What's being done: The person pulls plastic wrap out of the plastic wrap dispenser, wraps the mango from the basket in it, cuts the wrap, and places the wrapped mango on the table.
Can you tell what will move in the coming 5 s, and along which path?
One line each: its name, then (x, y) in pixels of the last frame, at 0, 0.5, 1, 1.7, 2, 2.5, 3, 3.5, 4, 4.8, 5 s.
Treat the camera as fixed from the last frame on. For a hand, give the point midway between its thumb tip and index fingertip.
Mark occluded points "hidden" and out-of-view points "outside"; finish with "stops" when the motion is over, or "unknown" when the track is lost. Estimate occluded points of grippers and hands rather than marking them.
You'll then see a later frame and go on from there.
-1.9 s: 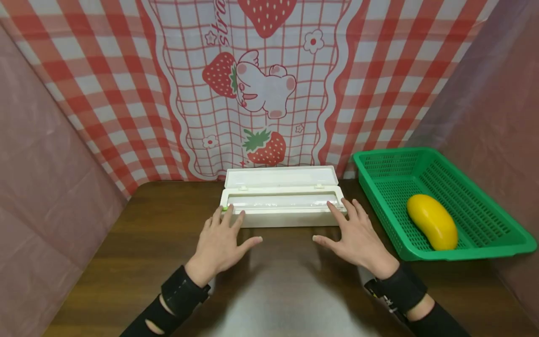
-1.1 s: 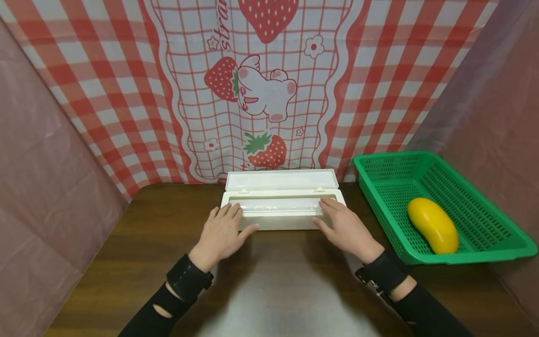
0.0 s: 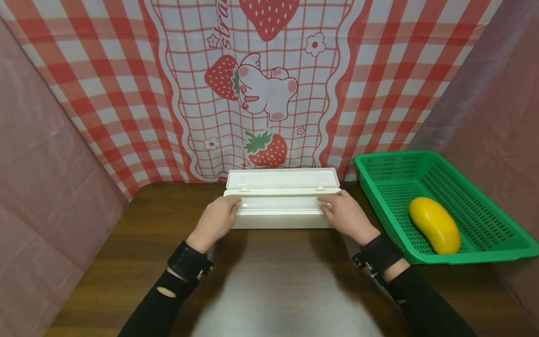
left hand: (246, 202) (247, 200) (246, 199) (246, 196) (245, 197) (246, 195) (245, 194) (242, 192) (240, 189) (237, 185) (236, 184)
right hand: (323, 202) (323, 200) (324, 199) (325, 199) (326, 199) (330, 197) (331, 193) (332, 191) (334, 189) (339, 184) (339, 183)

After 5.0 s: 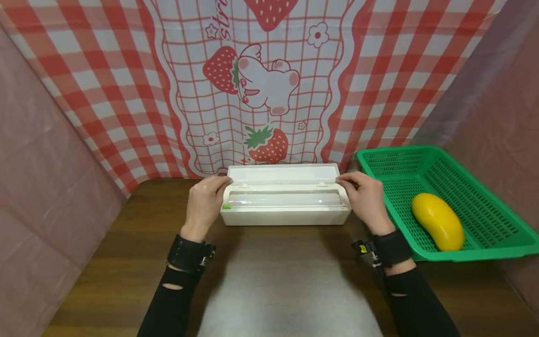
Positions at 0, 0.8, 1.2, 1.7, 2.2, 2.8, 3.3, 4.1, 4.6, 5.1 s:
clear plastic wrap sheet: (285, 192) (285, 189) (285, 188) (285, 188) (285, 187) (286, 186) (286, 186) (285, 199) (288, 229) (290, 248)
left hand: (236, 181) (234, 177) (232, 175) (230, 174) (228, 173) (224, 172) (221, 172) (225, 206) (230, 256) (235, 278)
right hand: (342, 180) (347, 175) (349, 174) (351, 172) (354, 171) (358, 170) (362, 169) (365, 192) (366, 241) (356, 277)

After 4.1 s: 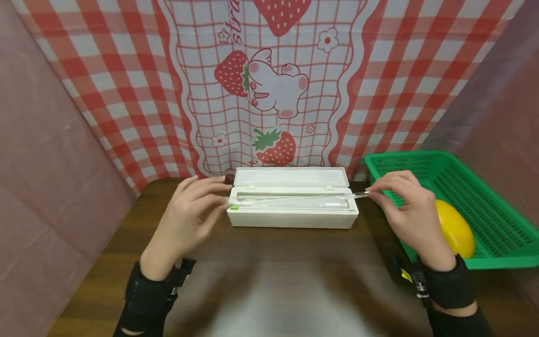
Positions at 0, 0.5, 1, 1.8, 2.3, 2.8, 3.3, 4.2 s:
clear plastic wrap sheet: (293, 200) (295, 230) (296, 250) stops
left hand: (234, 206) (238, 256) (241, 278) (250, 281) (248, 283) (250, 277) (257, 277) (261, 279)
right hand: (373, 195) (374, 245) (363, 280) (351, 288) (348, 289) (348, 287) (367, 263) (414, 217)

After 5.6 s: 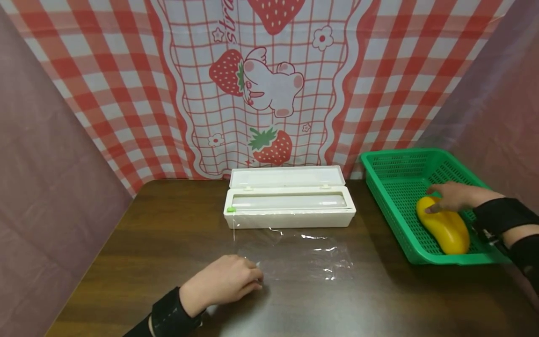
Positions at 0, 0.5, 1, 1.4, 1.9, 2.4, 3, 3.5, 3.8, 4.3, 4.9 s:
yellow mango: (444, 226) (440, 224) (441, 223) (440, 216) (437, 199) (417, 190) (372, 202) (329, 218) (317, 230) (299, 241) (287, 250)
clear plastic wrap sheet: (292, 252) (292, 251) (292, 251) (292, 252) (292, 251) (291, 252) (292, 252) (290, 254) (289, 254) (279, 259) (256, 256)
left hand: (266, 284) (264, 283) (264, 284) (264, 286) (263, 287) (263, 286) (262, 286) (262, 286) (259, 285) (247, 278) (242, 276)
right hand: (428, 204) (424, 205) (423, 204) (426, 196) (426, 177) (409, 173) (365, 191) (322, 215) (309, 223) (290, 237) (276, 247)

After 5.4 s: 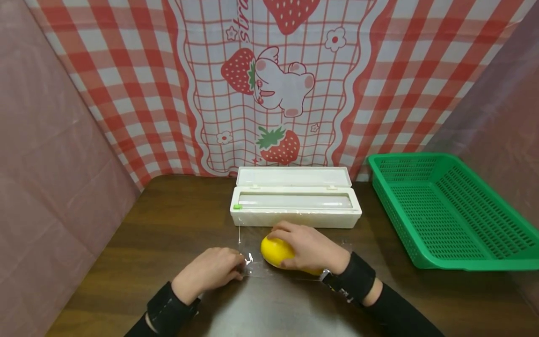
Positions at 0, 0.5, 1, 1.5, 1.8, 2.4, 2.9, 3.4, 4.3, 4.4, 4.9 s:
clear plastic wrap sheet: (257, 252) (256, 249) (256, 245) (258, 239) (302, 226) (317, 230) (318, 230) (319, 230) (307, 233) (309, 233) (315, 238)
left hand: (247, 273) (245, 273) (244, 268) (249, 258) (252, 251) (269, 243) (282, 239) (289, 239) stops
right hand: (278, 251) (277, 251) (279, 250) (278, 250) (278, 250) (279, 243) (282, 239) (284, 237) (323, 241) (331, 247) (354, 271)

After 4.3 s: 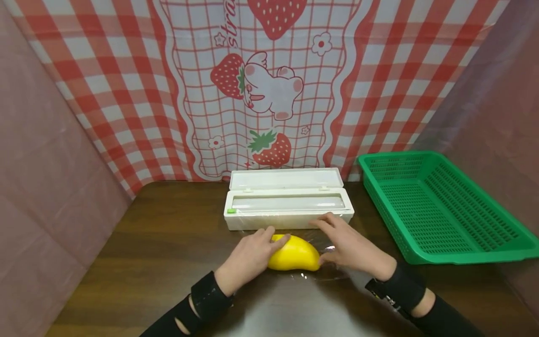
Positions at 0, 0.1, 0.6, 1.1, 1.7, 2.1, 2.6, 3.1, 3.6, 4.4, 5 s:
yellow mango: (290, 253) (290, 253) (291, 253) (291, 253) (292, 253) (291, 252) (291, 252) (292, 251) (291, 250) (290, 243) (290, 238)
clear plastic wrap sheet: (301, 234) (302, 234) (309, 239) (308, 239) (306, 236) (295, 231) (292, 230) (293, 228) (291, 227) stops
left hand: (287, 241) (287, 241) (287, 241) (288, 241) (287, 240) (287, 240) (287, 240) (280, 237) (275, 246) (278, 240) (276, 236)
right hand: (316, 242) (325, 247) (348, 270) (350, 268) (340, 254) (323, 249) (312, 248) (313, 252) (319, 261) (312, 250) (313, 241)

